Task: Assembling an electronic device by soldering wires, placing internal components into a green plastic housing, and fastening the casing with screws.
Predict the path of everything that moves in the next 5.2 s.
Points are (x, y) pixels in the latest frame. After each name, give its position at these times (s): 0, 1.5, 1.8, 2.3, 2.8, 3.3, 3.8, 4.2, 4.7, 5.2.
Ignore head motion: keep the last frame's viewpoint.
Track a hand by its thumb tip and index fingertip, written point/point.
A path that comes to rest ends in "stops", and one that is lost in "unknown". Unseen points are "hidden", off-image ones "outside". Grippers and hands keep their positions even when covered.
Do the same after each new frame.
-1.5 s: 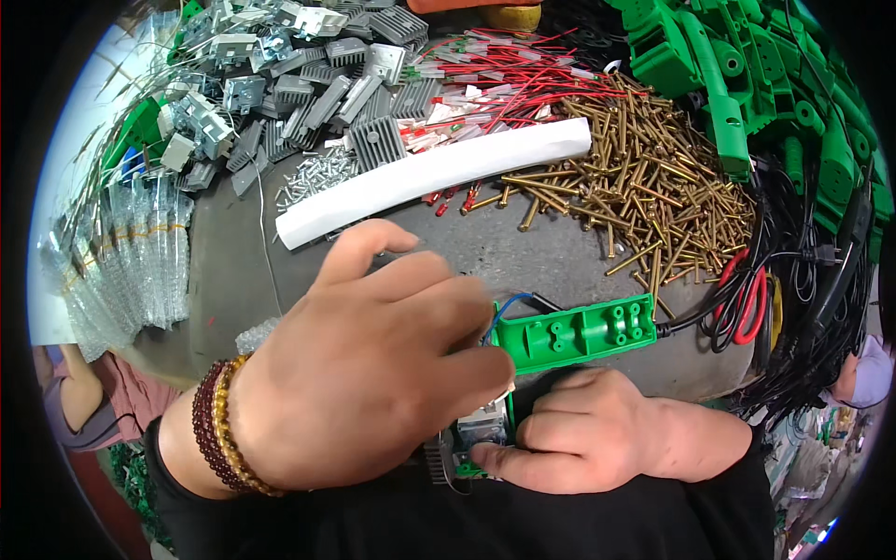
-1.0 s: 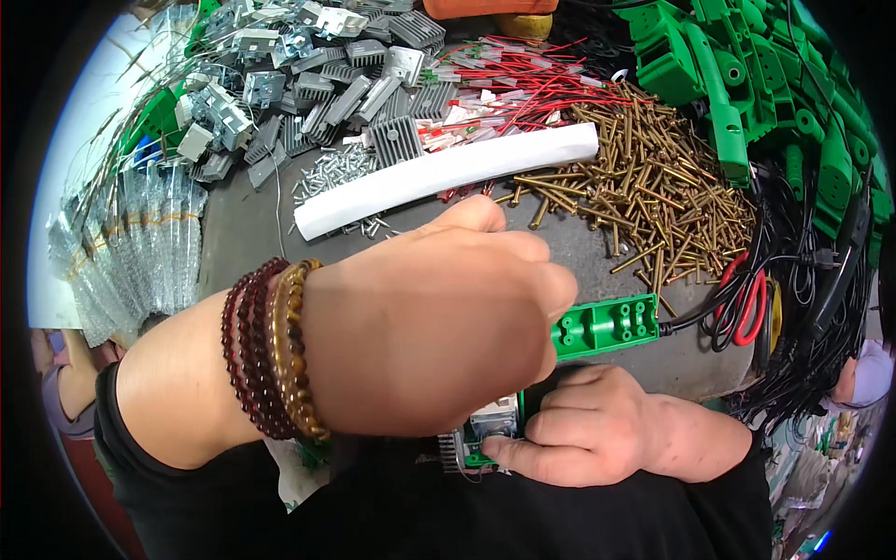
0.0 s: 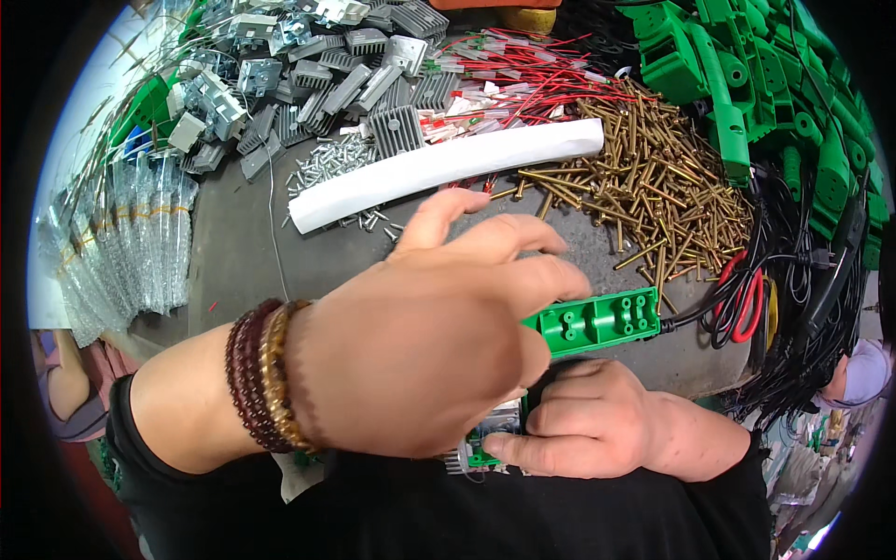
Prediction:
green housing base with bubble-wrapped plate: (546, 329) (552, 329) (532, 332) (539, 331) (535, 326) (464, 337) (436, 342) (445, 341) (465, 346) (459, 340)
black power cord: (721, 298) (721, 298) (721, 298) (721, 298) (721, 298) (721, 298) (721, 298) (721, 298) (585, 315) (673, 330)
metal thermostat switch: (501, 417) hidden hidden (491, 413) (496, 411) (488, 412) (490, 420) (490, 425) (485, 419) (481, 417)
left hand: (496, 398)/(487, 380) (471, 385)/(470, 381) (441, 397)/(447, 387) (443, 385)/(464, 378) (448, 401)/(464, 395) (481, 473)/(462, 423) (476, 443)/(466, 418) (470, 450)/(461, 427) (466, 457)/(459, 417) (485, 461)/(454, 419)
right hand: (515, 446)/(499, 442) (513, 452)/(512, 445) (509, 451)/(494, 444) (510, 456)/(492, 444) (513, 453)/(496, 441) (503, 439)/(496, 416) (479, 337)/(468, 316) (476, 332)/(478, 324) (632, 331)/(633, 297) (655, 354)/(664, 340)

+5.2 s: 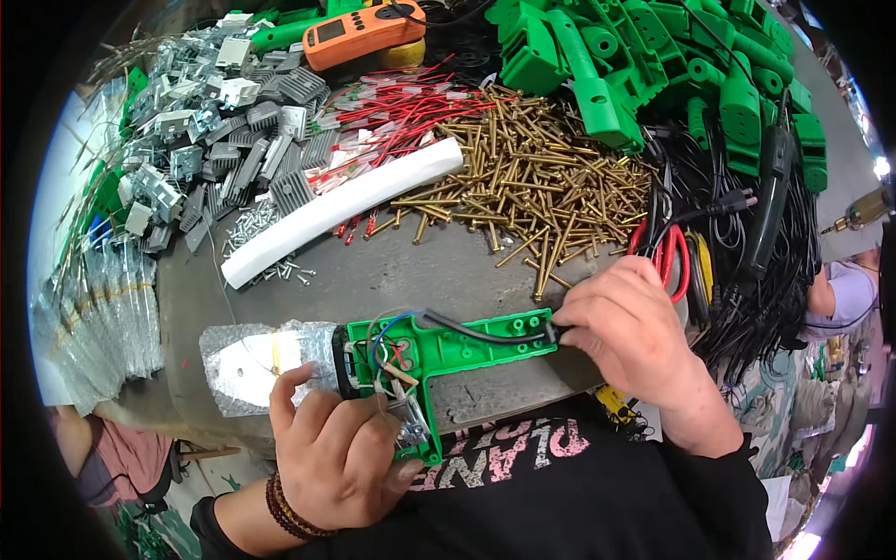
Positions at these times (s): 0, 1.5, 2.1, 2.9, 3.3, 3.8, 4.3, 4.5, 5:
green housing base with bubble-wrapped plate: (375, 357) (382, 336) (380, 340) (381, 336) (390, 346) (393, 341) (243, 374) (253, 367) (266, 362)
green housing cover: hidden hidden hidden (609, 509) (700, 364) (612, 364) (433, 366) (436, 370) (429, 364)
black power cord: (595, 308) (616, 286) (631, 262) stops
left hand: (421, 460)/(386, 426) (440, 461)/(406, 368) (411, 465)/(394, 376) (415, 455)/(401, 360) (412, 457)/(412, 388) (424, 445)/(404, 364) (385, 462)/(396, 345) (391, 457)/(420, 368) (390, 434)/(409, 394)
right hand: (570, 335)/(568, 320) (462, 377)/(441, 353) (503, 315)/(470, 291) (635, 502)/(575, 504) (601, 350)/(574, 306) (545, 357)/(541, 276) (496, 345)/(451, 299) (487, 365)/(444, 316) (440, 448)/(411, 457)

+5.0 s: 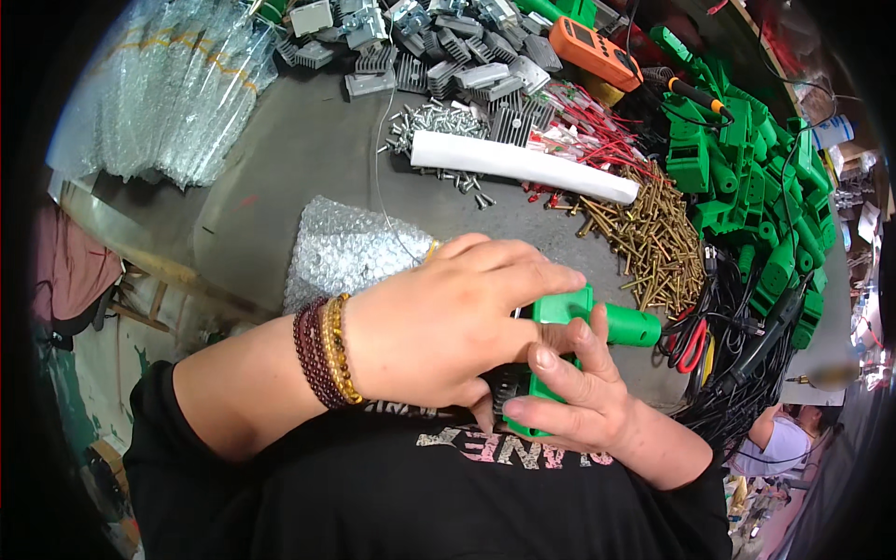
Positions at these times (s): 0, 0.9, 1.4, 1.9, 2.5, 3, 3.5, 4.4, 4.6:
green housing base with bubble-wrapped plate: (378, 252) (388, 256) (372, 251) (495, 322) (513, 273) (503, 278) (494, 268) (485, 273) (492, 275)
green housing cover: (563, 329) (561, 329) (560, 322) (553, 306) (562, 311) (560, 318) (536, 312) (551, 290) (557, 292)
left hand: (479, 382)/(550, 346) (478, 408)/(573, 327) (478, 388)/(580, 316) (522, 283)/(532, 229) (541, 300)/(546, 252) (537, 299)/(537, 256) (534, 295)/(520, 248) (516, 299)/(532, 262) (520, 296)/(532, 263)
right hand: (506, 412)/(504, 409) (628, 403)/(625, 385) (613, 437)/(572, 450) (543, 358)/(551, 389) (630, 418)/(604, 429) (610, 334)/(621, 289) (554, 326)/(578, 281) (579, 374)/(532, 400) (613, 371)/(578, 397)

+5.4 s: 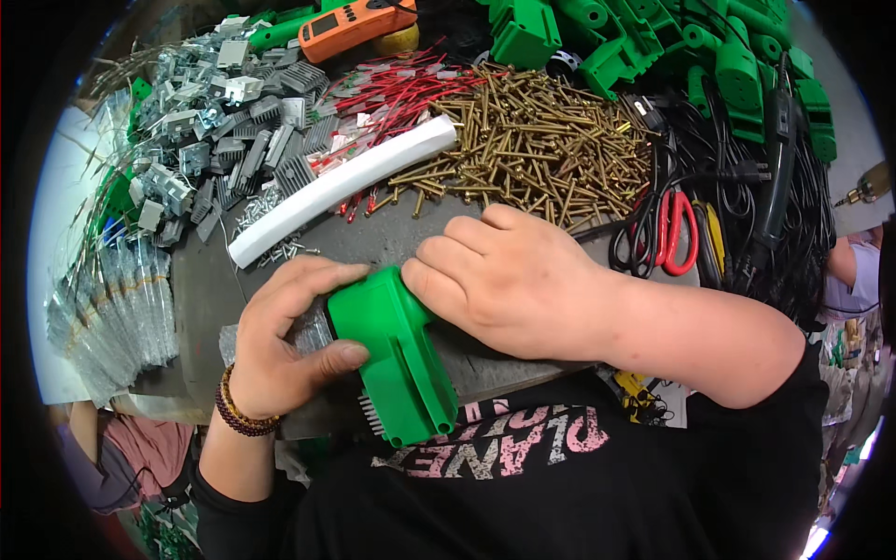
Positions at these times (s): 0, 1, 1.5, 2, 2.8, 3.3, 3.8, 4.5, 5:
green housing base with bubble-wrapped plate: (319, 329) (265, 363) (267, 367) (260, 356) (261, 356) (262, 360) (350, 373) stops
green housing cover: (395, 336) (393, 327) (387, 328) (374, 332) (377, 324) (386, 326) (386, 350) stops
long brass screw: hidden hidden hidden hidden hidden hidden hidden (344, 208) (402, 234)
long brass screw: hidden hidden hidden hidden hidden hidden hidden (474, 189) (443, 363)
left hand: (371, 357)/(357, 272) (398, 375)/(377, 299) (386, 377)/(375, 309) (369, 390)/(369, 307) (395, 379)/(367, 295) (402, 375)/(384, 296) (408, 248)/(392, 215) (311, 205)/(316, 205) (411, 265)/(422, 171)
right hand: (440, 311)/(440, 279) (471, 326)/(508, 311) (482, 337)/(490, 301) (463, 356)/(458, 315) (479, 351)/(452, 295) (467, 324)/(484, 297) (490, 212)/(501, 198) (509, 213)/(496, 191) (510, 361)/(497, 350)

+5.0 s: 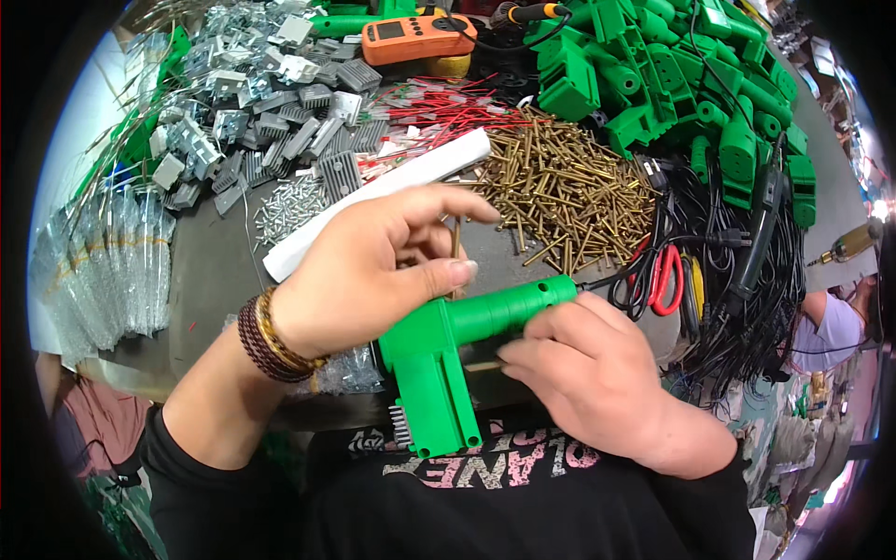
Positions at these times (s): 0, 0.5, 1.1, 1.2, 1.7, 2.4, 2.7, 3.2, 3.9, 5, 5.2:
green housing base with bubble-wrapped plate: (371, 364) (379, 376) (373, 349) (372, 345) (372, 345) (372, 345) (372, 345) (377, 307) (387, 315) (380, 337) (379, 341)
green housing cover: (434, 353) (444, 357) (438, 347) (431, 348) (431, 348) (431, 348) (431, 348) (445, 320) (438, 318) (434, 330) (434, 328)
long white folded paper strip: (378, 193) (378, 193) (378, 193) (375, 197) (382, 114) stops
long brass screw: (456, 246) (454, 257) (452, 269) stops
long brass screw: (486, 365) (479, 352) (472, 335) stops
left hand: (461, 276)/(479, 194) (475, 295)/(506, 255) (382, 319)/(376, 283) (330, 293)/(329, 266) (316, 263)/(307, 234) (370, 394)/(372, 384) (426, 465)/(439, 455) (434, 415)/(466, 354) (316, 253)/(311, 239) (410, 276)/(404, 270) (433, 263)/(434, 236)
right hand: (528, 373)/(521, 362) (497, 379)/(478, 344) (571, 291)/(568, 268) (567, 280)/(576, 258) (408, 266)/(417, 239) (433, 367)/(430, 343) (490, 459)/(491, 437) (574, 301)/(566, 281) (399, 233)/(401, 224) (545, 268)/(546, 254) (542, 274)/(549, 250)

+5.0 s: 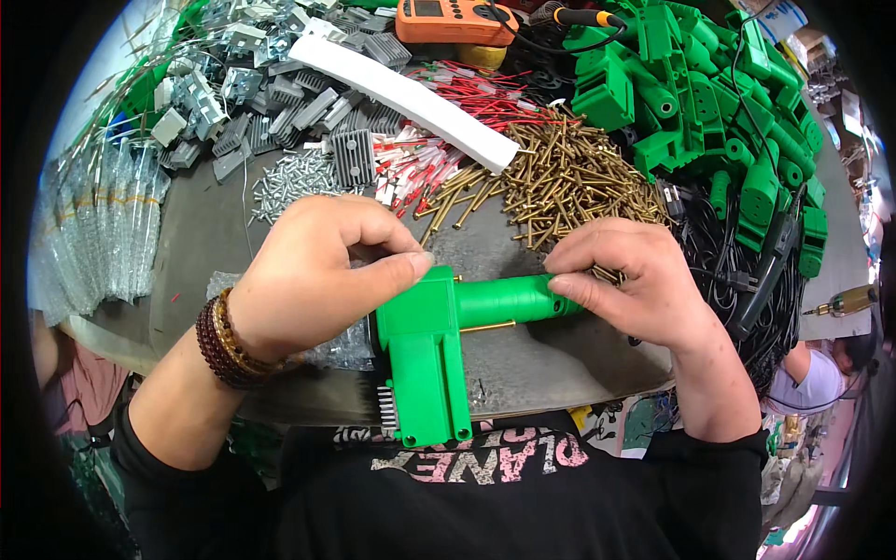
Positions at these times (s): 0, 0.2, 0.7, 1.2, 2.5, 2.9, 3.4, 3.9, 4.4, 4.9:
green housing base with bubble-wrapped plate: (372, 333) (372, 339) (328, 285) (336, 289) (386, 274) (396, 261) (409, 253) (430, 244) (426, 246) (438, 245)
green housing cover: (431, 333) (431, 330) (439, 385) (439, 389) (463, 403) (492, 367) (499, 375) (518, 371) (511, 376) (518, 378)
black electric screwdriver: (766, 273) (766, 273) (783, 282) (745, 328) (687, 259) (654, 509) (618, 496) outside outside outside
left hand: (414, 273)/(407, 265) (441, 264)/(445, 234) (504, 338)/(539, 271) (500, 328)/(532, 271) (507, 326)/(523, 290) (502, 291)/(508, 268) (509, 288)/(510, 281) (527, 281)/(522, 280) (530, 280)/(526, 280) (544, 280)/(541, 269)
right hand: (557, 284)/(560, 270) (553, 290)/(563, 266) (775, 271)/(792, 264) (714, 437)/(710, 282) (821, 315)/(698, 190) outside outside/(629, 534) outside outside outside

